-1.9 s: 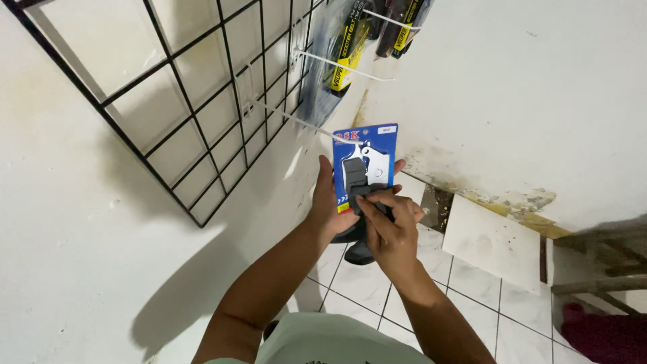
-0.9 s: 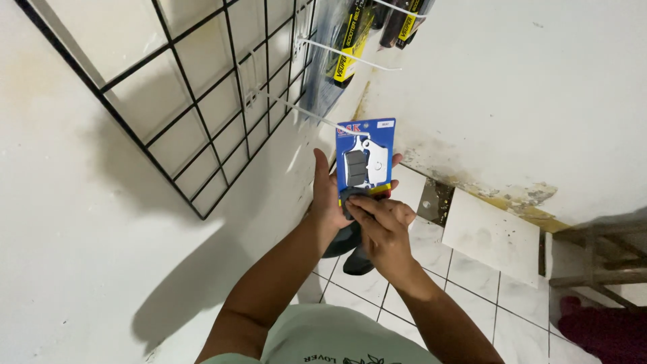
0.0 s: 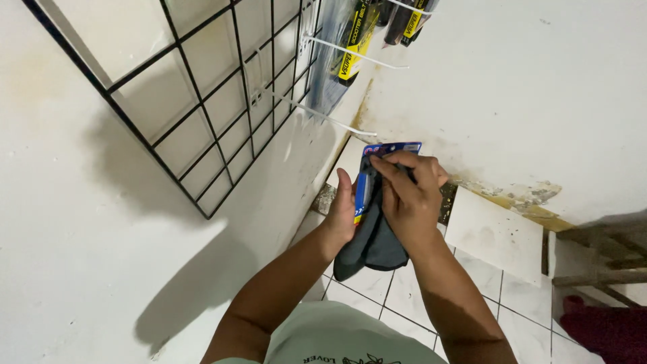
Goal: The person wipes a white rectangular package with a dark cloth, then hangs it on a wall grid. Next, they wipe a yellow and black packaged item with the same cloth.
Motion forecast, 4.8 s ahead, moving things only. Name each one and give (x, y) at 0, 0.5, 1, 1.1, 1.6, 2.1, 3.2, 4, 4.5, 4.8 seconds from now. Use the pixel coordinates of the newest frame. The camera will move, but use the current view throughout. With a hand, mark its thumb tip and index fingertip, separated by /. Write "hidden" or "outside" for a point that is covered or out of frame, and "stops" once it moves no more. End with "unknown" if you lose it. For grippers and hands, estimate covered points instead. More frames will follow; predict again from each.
blue OSK brake pad package: (382, 180) (385, 183) (384, 184) (385, 185) (373, 191) (371, 185) (374, 190) (377, 185) (378, 193) (374, 190)
dark gray and yellow cloth: (372, 239) (373, 240) (372, 237) (377, 236) (386, 237) (387, 235) (394, 234) (400, 235) (402, 236) (399, 241)
left hand: (339, 170)/(380, 166) (343, 173)/(386, 166) (348, 177)/(383, 166) (350, 181)/(383, 170) (347, 182)/(379, 172) (326, 171)/(367, 169) (334, 174)/(374, 172) (337, 167)/(375, 168) (338, 177)/(377, 179) (333, 171)/(374, 174)
right hand: (383, 165)/(368, 158) (387, 180)/(368, 169) (388, 177)/(366, 173) (390, 175)/(368, 172) (406, 165)/(384, 161) (412, 166)/(395, 159) (408, 172)/(386, 168) (419, 172)/(398, 168) (421, 169)/(397, 167) (418, 180)/(399, 175)

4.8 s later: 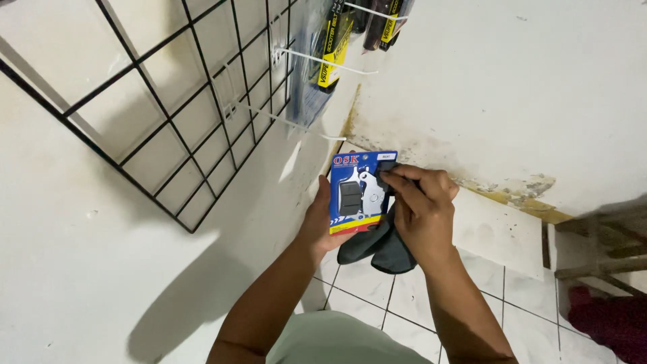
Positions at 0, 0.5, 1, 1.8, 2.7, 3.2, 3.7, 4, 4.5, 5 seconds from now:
blue OSK brake pad package: (360, 192) (351, 175) (372, 175) (364, 183) (374, 192) (371, 186) (367, 187) (371, 191) (373, 189) (377, 179)
dark gray and yellow cloth: (383, 241) (380, 249) (357, 262) (367, 256) (385, 237) (379, 242) (374, 243) (379, 239) (367, 249) (365, 248)
left hand: (318, 175)/(360, 176) (303, 160)/(360, 150) (322, 163)/(380, 157) (320, 182)/(367, 157) (342, 184)/(374, 163) (334, 183)/(378, 162) (323, 175)/(379, 163) (330, 181)/(381, 174) (331, 179)/(380, 179) (331, 175)/(375, 174)
right hand: (398, 179)/(378, 175) (391, 200)/(376, 197) (361, 221)/(343, 219) (377, 213)/(365, 211) (394, 190)/(379, 186) (388, 200)/(372, 200) (384, 203)/(370, 203) (389, 191)/(372, 190) (379, 199)/(360, 200) (375, 202)/(355, 199)

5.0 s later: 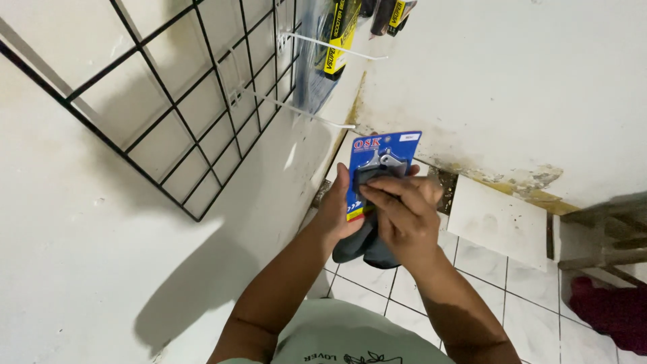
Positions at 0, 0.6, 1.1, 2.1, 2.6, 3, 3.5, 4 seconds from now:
blue OSK brake pad package: (381, 170) (358, 166) (362, 173) (360, 173) (338, 170) (311, 218) (310, 227) (346, 211)
dark gray and yellow cloth: (368, 241) (371, 233) (386, 227) (396, 230) (365, 250) (398, 132) (325, 106) (325, 106)
left hand: (335, 166)/(380, 165) (316, 157)/(370, 141) (313, 163)/(360, 156) (308, 162)/(345, 161) (292, 161)/(323, 158) (270, 209)/(294, 207) (278, 210)/(302, 193) (315, 213)/(343, 178)
right hand: (379, 194)/(359, 190) (394, 182)/(381, 177) (403, 171)/(391, 165) (401, 163)/(401, 145) (378, 202)/(375, 189) (402, 61)/(401, 61) (364, 9)/(365, 11) (351, 234)/(345, 222)

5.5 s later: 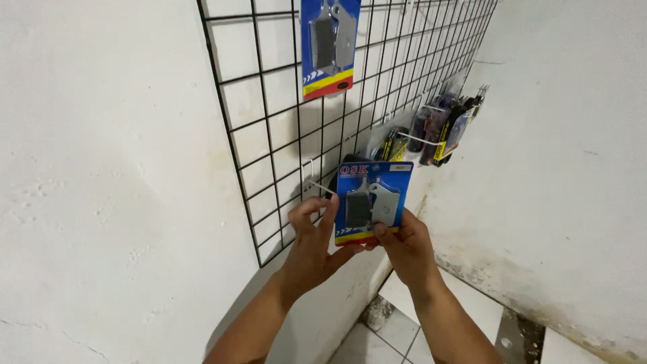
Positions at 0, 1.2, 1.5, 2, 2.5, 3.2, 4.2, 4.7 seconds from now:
blue OSK brake pad package: (370, 203) (391, 39) (386, 39) (375, 41) (354, 45) (343, 44) (343, 14) (343, 14)
dark gray and yellow cloth: (344, 167) (344, 167) (344, 167) (344, 167) (344, 167) (344, 167) (344, 167) (357, 144)
left hand: (364, 248)/(339, 195) (388, 107)/(354, 20) (383, 107)/(350, 17) (377, 108)/(343, 21) (355, 102)/(324, 30) (335, 96)/(314, 30) (269, 132)/(220, 82) (319, 226)/(320, 211)
right hand: (376, 224)/(372, 219) (401, 64)/(390, 65) (399, 65)/(384, 62) (387, 65)/(373, 61) (366, 65)/(359, 51) (351, 64)/(341, 51) (436, 74)/(424, 75) (399, 154)/(393, 144)

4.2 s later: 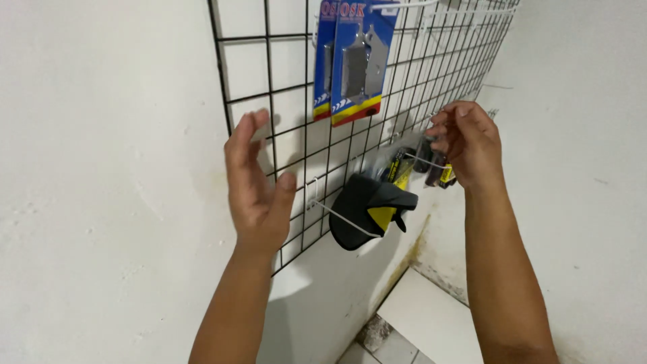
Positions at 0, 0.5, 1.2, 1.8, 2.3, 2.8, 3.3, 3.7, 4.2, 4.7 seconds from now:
dark gray and yellow cloth: (368, 209) (378, 189) (483, 252) (403, 234) (454, 279) (427, 337) (493, 340) (467, 325) (446, 357) (408, 321)
yellow and black VSUPER scooter belt package: (400, 169) (400, 169) (400, 169) (412, 160) (472, 200) (430, 241) (399, 264) (400, 268) (413, 291) (400, 273)
left hand: (296, 170)/(248, 114) (333, 260)/(336, 245) (336, 269)/(340, 252) (339, 277)/(348, 265) (390, 276)/(400, 263) (411, 277)/(427, 262) (368, 270)/(414, 269) (368, 277)/(414, 275) (372, 291)/(404, 299) (366, 285)/(396, 286)
right hand: (465, 108)/(452, 107) (419, 185)/(413, 175) (473, 190)/(472, 185) (399, 186)/(414, 168) (457, 236)/(478, 213) (433, 292)/(448, 256) (538, 317)/(536, 313) (497, 312)/(503, 306) (460, 290)/(464, 295) (431, 327)/(413, 286)

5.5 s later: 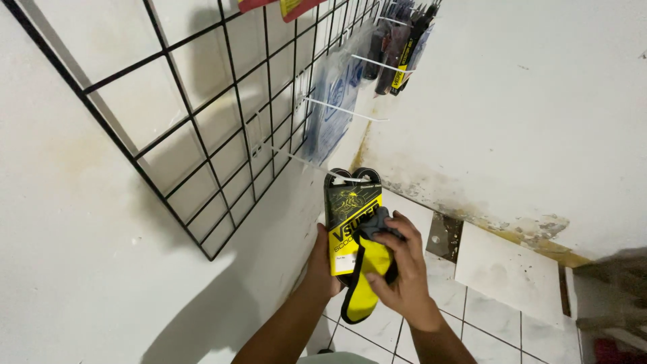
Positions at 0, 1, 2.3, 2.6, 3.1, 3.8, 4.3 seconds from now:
dark gray and yellow cloth: (368, 265) (381, 275) (364, 288) (377, 270) (375, 269) (352, 286) (353, 287)
yellow and black VSUPER scooter belt package: (354, 222) (364, 234) (359, 230) (369, 234) (368, 232) (357, 223) (359, 225)
left hand: (319, 228)/(352, 224) (332, 246)/(361, 244) (321, 235)/(345, 231) (360, 267)/(354, 249) (356, 264)/(351, 242) (321, 231)/(345, 226) (323, 234)/(352, 231)
right hand: (364, 271)/(371, 238) (391, 253)/(382, 237) (361, 282)/(353, 268) (384, 252)/(373, 240) (382, 246)/(370, 235) (352, 277)/(344, 264) (358, 280)/(347, 265)

